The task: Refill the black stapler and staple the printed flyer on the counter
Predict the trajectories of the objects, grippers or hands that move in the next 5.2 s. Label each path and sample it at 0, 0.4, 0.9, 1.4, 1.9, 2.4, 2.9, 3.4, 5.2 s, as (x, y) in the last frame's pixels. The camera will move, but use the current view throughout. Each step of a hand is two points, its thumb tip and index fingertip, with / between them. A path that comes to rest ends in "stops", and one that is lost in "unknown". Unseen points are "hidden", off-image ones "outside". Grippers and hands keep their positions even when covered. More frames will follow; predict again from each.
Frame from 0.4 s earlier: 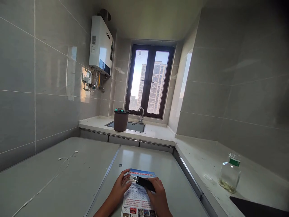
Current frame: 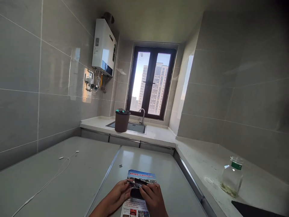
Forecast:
black stapler: (139, 187) (141, 182) (144, 187) (144, 188) (146, 189) (144, 190) (149, 191) stops
left hand: (131, 184)/(134, 182) (130, 183)/(133, 181) (132, 182)/(136, 186) (133, 186)/(136, 196) (134, 196)/(138, 206) (133, 183)/(135, 193) (133, 185)/(130, 203) (133, 184)/(125, 196) (140, 190)/(144, 180)
right hand: (144, 194)/(139, 190) (151, 191)/(144, 185) (148, 191)/(146, 183) (147, 188)/(147, 182) (134, 208)/(133, 203) (153, 183)/(150, 182) (164, 173)/(162, 173) (163, 183)/(162, 182) (163, 184)/(162, 185)

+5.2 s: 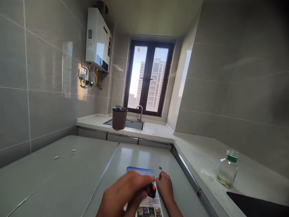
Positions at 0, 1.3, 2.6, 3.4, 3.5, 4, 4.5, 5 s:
black stapler: (152, 190) (143, 185) (143, 186) (143, 185) (143, 185) (146, 185) (139, 194) (141, 186)
left hand: (137, 187)/(141, 176) (128, 184)/(132, 182) (128, 183)/(132, 183) (129, 183)/(133, 185) (128, 183)/(132, 185) (131, 185)/(132, 184) (133, 196)/(130, 190) (128, 172)/(126, 181)
right hand: (161, 178)/(159, 179) (145, 189)/(143, 176) (145, 190)/(143, 176) (145, 189)/(143, 177) (145, 189)/(143, 177) (148, 187)/(146, 177) (139, 197)/(138, 184) (141, 190)/(141, 178)

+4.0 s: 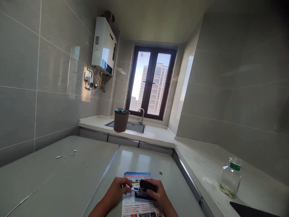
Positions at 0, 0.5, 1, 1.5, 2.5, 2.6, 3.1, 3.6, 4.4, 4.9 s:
black stapler: (146, 190) (138, 199) (140, 190) (148, 193) (160, 198) (160, 198) (126, 190) (120, 188) stops
printed flyer: (139, 201) (139, 201) (139, 201) (150, 199) (159, 198) (159, 198) (122, 197) (116, 191) stops
left hand: (130, 189)/(132, 189) (132, 201)/(130, 195) (128, 176)/(125, 185) (129, 177)/(123, 189) (126, 172)/(119, 184) (121, 170)/(115, 182) (106, 166)/(104, 182) (107, 170)/(103, 182) (104, 166)/(100, 177) (104, 168)/(99, 178)
right hand: (148, 191)/(146, 181) (138, 202)/(138, 188) (141, 195)/(141, 182) unknown

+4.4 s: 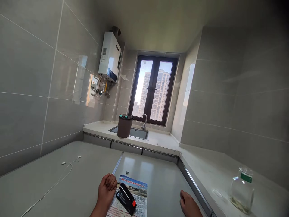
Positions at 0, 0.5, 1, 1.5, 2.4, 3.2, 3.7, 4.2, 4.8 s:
black stapler: (126, 199) (126, 199) (126, 199) (126, 199) (126, 196) (148, 191) (138, 198) (147, 196) (148, 197)
left hand: (110, 173)/(105, 185) (110, 176)/(105, 185) (111, 185)/(105, 185) (111, 184)/(104, 185) (114, 185)/(107, 185) (133, 190)/(129, 191) unknown
right hand: (182, 200)/(179, 197) (181, 200)/(181, 200) (182, 200)/(182, 200) (180, 199)/(181, 200) (131, 205)/(130, 197) (149, 194)/(149, 188) (137, 207)/(139, 198) (152, 189)/(151, 190) (160, 186)/(159, 199)

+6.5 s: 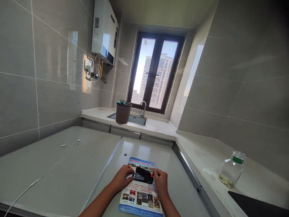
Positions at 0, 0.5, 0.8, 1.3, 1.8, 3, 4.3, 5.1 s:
left hand: (133, 178)/(135, 175) (133, 178)/(135, 175) (133, 178)/(135, 175) (133, 178)/(136, 175) (133, 178)/(136, 175) (134, 172)/(133, 168) (130, 167)/(132, 167) (131, 167)/(134, 168)
right hand: (154, 168)/(155, 178) (154, 168)/(156, 179) (154, 169)/(156, 179) (154, 169)/(156, 179) (154, 168)/(155, 179) (148, 178)/(144, 171) (145, 177)/(139, 176) (143, 177)/(139, 176)

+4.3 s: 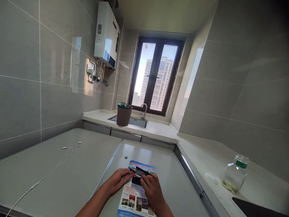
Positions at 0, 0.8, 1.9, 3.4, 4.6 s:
black stapler: (141, 175) (141, 175) (149, 170) (145, 176) (146, 176)
left hand: (130, 171)/(132, 171) (132, 171)/(135, 171) (132, 172)/(133, 172) (135, 182)/(135, 179) (131, 168)/(126, 182)
right hand: (145, 181)/(140, 180) (144, 181)/(139, 180) (156, 176)/(151, 168) (148, 175)/(148, 165) (155, 171)/(153, 171)

